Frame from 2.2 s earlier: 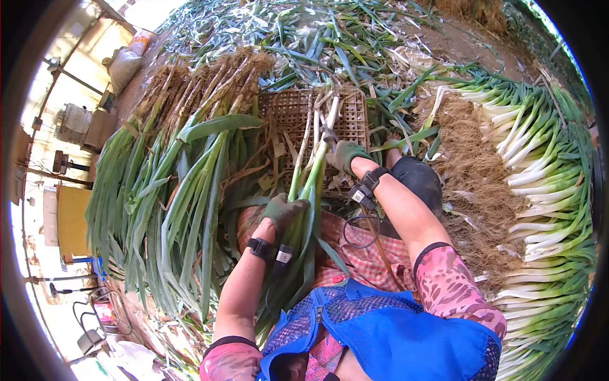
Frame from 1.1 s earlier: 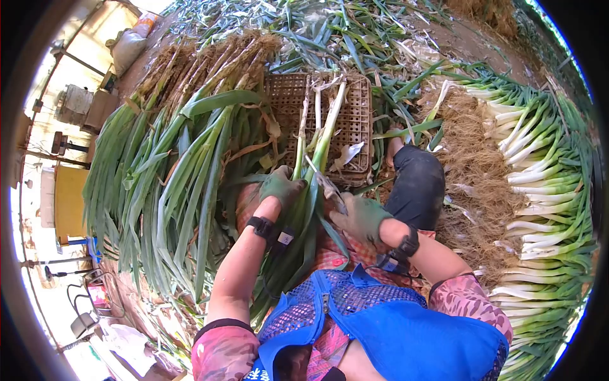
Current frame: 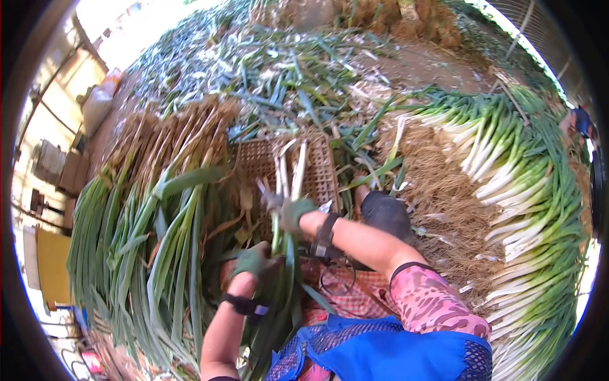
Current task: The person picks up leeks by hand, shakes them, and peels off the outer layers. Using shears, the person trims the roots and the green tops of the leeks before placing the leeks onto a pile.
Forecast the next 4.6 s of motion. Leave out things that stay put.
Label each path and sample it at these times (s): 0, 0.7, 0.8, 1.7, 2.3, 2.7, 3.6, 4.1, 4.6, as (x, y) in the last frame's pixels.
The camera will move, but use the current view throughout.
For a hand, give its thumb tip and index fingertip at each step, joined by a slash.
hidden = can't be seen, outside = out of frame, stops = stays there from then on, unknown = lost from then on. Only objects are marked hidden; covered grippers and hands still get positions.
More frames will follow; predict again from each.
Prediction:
metal trimming tool with hose: (270, 198) (314, 227) (321, 234) (316, 254) (311, 218) (315, 197) (313, 209) (319, 218) (338, 250)
leek with a bent leaf: (152, 198) (152, 198) (152, 198) (152, 198) (152, 198) (152, 198) (161, 216) (200, 215) (277, 226)
left hand: (282, 259)/(270, 251) (273, 255)/(258, 247) (279, 252)/(259, 239) (283, 243)/(275, 229) (279, 247)/(277, 236) (286, 253)/(277, 239) (171, 220)/(160, 218) (202, 223)/(190, 216) (281, 232)/(270, 228)
right hand: (285, 219)/(288, 215) (311, 245)/(318, 243) (322, 252)/(332, 251) (323, 279)/(332, 266) (311, 234)/(319, 227) (312, 215)/(323, 215) (308, 223)/(323, 218) (318, 240)/(330, 233) (341, 275)/(347, 266)

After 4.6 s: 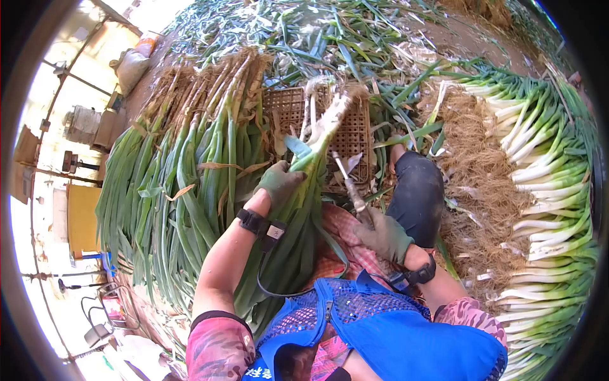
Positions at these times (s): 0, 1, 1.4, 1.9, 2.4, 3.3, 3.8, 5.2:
metal trimming tool with hose: (357, 200) (349, 192) (345, 195) (337, 144) (339, 136) (327, 150) (332, 154) (308, 154)
bunch of leeks: (304, 190) (305, 193) (303, 186) (304, 182) stops
long leek with roots: hidden hidden hidden hidden hidden (211, 141) (227, 126) (280, 160)
left hand: (303, 175)/(293, 172) (309, 188)/(298, 182) (309, 186)/(295, 183) (311, 190)/(296, 185) (310, 191)/(297, 176) (224, 140)/(204, 132) (238, 137)/(221, 138) (288, 170)/(284, 173)
right hand: (355, 227)/(365, 219) (346, 212)/(362, 204) (345, 221)/(361, 212) (331, 156)/(341, 160) (331, 149)/(348, 152) (323, 167)/(341, 162) (330, 175)/(343, 169) (307, 171)/(322, 171)

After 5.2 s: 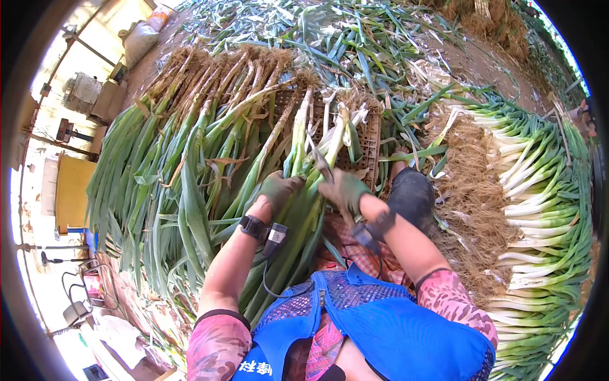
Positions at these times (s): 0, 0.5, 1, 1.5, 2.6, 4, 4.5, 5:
metal trimming tool with hose: (323, 166) (316, 131) (325, 147) (338, 191) (349, 178) hidden hidden (344, 168)
long leek with roots: (293, 167) (294, 165) (273, 176) (293, 170) (282, 170) (291, 121) (293, 154) (295, 169)
long leek with roots: (211, 133) (211, 133) (211, 133) (211, 133) (226, 117) (266, 139) (259, 170) (126, 118)
left hand: (301, 179)/(294, 180) (301, 180)/(296, 182) (254, 184)/(246, 180) (296, 174)/(288, 174) (240, 125)/(227, 106) (265, 142)/(258, 148) (263, 176)/(254, 178) (112, 127)/(133, 123)
right hand: (321, 184)/(333, 184) (310, 144)/(324, 155) (321, 164)/(334, 166) (336, 215)/(343, 208) (346, 200)/(355, 190) (293, 90)/(289, 93) (313, 135)/(326, 124) (337, 183)/(361, 152)

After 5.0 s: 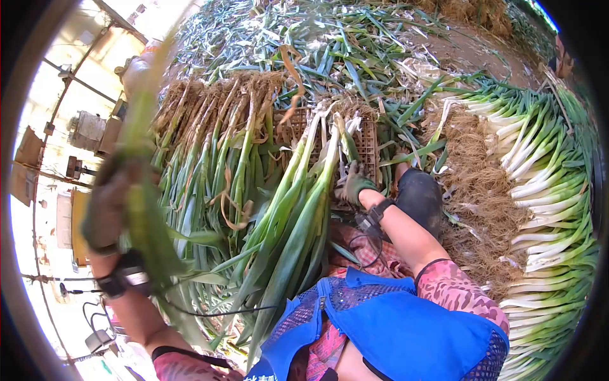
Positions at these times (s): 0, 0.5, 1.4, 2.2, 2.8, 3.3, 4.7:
metal trimming tool with hose: (344, 177) (353, 182) (336, 216) (338, 159) (323, 183) (319, 169) (305, 153)
long leek with roots: (135, 157) (259, 180) (312, 181) (314, 180) (305, 177) (305, 177) hidden
thick leafy leek: hidden hidden hidden hidden (283, 176) (285, 180) (268, 198)
left hand: (124, 165)/(141, 160) (271, 187)/(270, 190) (309, 179)/(302, 188) (311, 180)/(302, 187) (283, 177)/(276, 182) (287, 177)/(284, 183) (254, 221)/(245, 232)
right hand: (338, 193)/(358, 160) (350, 199)/(357, 181) (346, 242)/(347, 221) (334, 173)/(346, 169) (330, 204)/(333, 190) (322, 188)/(328, 175) (304, 171)/(319, 158)

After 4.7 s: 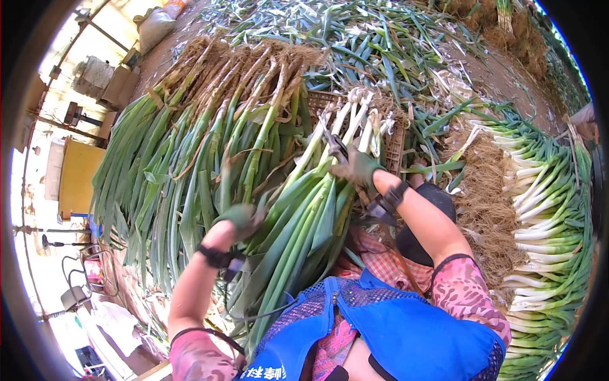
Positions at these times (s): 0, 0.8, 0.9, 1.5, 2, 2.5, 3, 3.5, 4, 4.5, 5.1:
metal trimming tool with hose: (336, 147) (371, 216) (376, 222) (372, 142) (347, 138) (330, 185) (328, 191) (325, 184) (327, 144) (317, 147) (370, 192)
thick leafy leek: (285, 188) (298, 172) (298, 169) (311, 169) (292, 164) (293, 161) (293, 162) (293, 162) (288, 170) (281, 180) (281, 180)
slender leek with roots: hidden hidden hidden hidden hidden hidden hidden hidden (234, 139) (228, 144) (294, 158)
left hand: (266, 211)/(253, 220) (305, 177)/(297, 177) (307, 173)/(297, 173) (314, 179)/(304, 176) (295, 175)/(302, 172) (292, 179)/(294, 176) (292, 175)/(303, 171) (295, 177)/(300, 171) (293, 178)/(293, 184) (233, 140)/(227, 134) (298, 170)/(284, 172)
right hand: (333, 167)/(348, 155) (358, 228)/(360, 212) (358, 235)/(360, 219) (349, 149)/(354, 157) (336, 155)/(345, 169) (336, 217)/(342, 208) (332, 216)/(341, 208) (328, 207)/(337, 203) (324, 160)/(335, 173) (324, 176)/(334, 147) (351, 210)/(359, 204)

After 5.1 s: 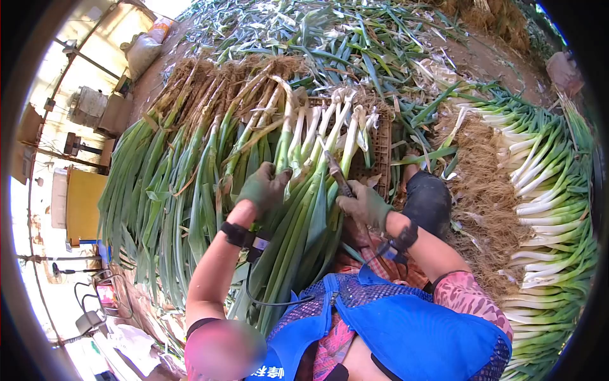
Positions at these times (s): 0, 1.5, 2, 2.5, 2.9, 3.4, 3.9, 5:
metal trimming tool with hose: (339, 178) (269, 125) (277, 110) (351, 133) (370, 156) (389, 138) (389, 138) (372, 106)
bunch of leeks: (314, 189) (314, 189) (314, 189) (307, 182) (313, 185) (320, 177) stops
slender leek with roots: (281, 162) (257, 174) (265, 175) (296, 177) (300, 173) hidden hidden hidden
pair of peeled leeks: hidden hidden hidden (314, 173) (314, 173) (328, 156) (277, 145) (242, 170)
left hand: (285, 173)/(274, 176) (255, 179)/(268, 187) (270, 186)/(273, 198) (295, 223)/(285, 223) (292, 167)/(282, 160) (328, 161)/(321, 156) (296, 147)/(291, 146) (263, 178)/(260, 166)
right hand: (339, 204)/(349, 198) (295, 152)/(304, 158) (287, 129)/(300, 135) (352, 155)/(363, 158) (357, 181)/(366, 165) (331, 158)/(327, 153) (322, 168)/(320, 150) (352, 120)/(377, 101)

